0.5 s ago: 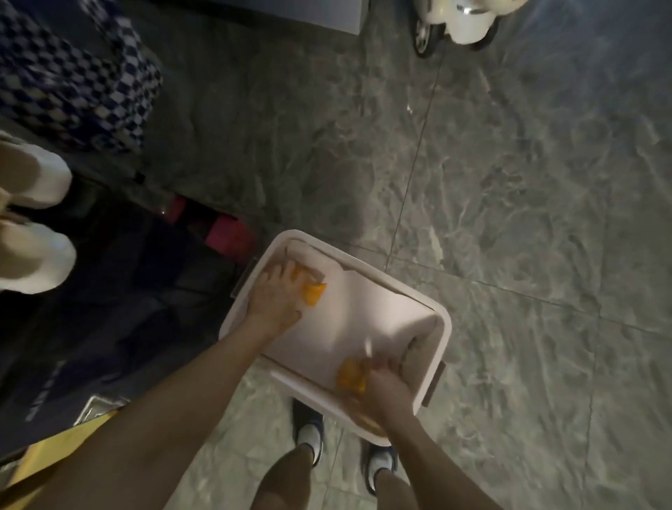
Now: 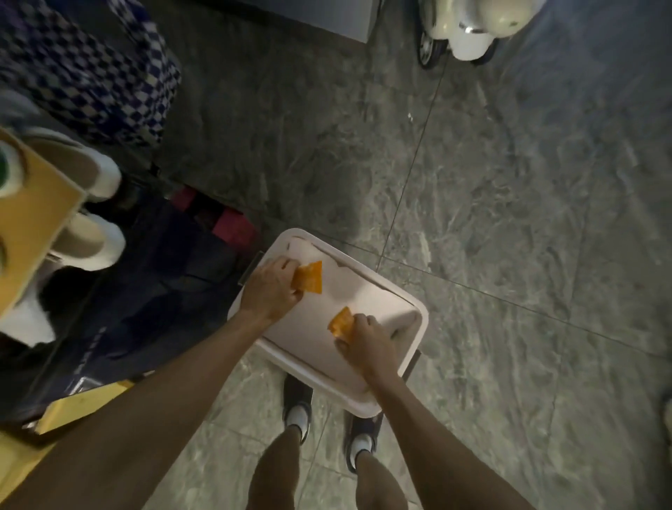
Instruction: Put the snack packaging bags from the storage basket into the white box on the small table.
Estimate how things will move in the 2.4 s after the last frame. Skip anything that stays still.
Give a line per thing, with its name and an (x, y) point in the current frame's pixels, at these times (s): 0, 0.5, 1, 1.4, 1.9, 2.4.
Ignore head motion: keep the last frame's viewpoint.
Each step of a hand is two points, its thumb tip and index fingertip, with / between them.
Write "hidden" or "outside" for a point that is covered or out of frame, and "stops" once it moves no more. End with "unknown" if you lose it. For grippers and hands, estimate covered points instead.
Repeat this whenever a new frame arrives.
orange snack bag: (308, 278) outside hidden hidden hidden outside
orange snack bag: (342, 324) (261, 221) hidden hidden hidden outside
left hand: (300, 290)/(297, 272) (69, 278)/outside unknown
right hand: (336, 338)/(352, 324) (242, 262)/(287, 237) unknown

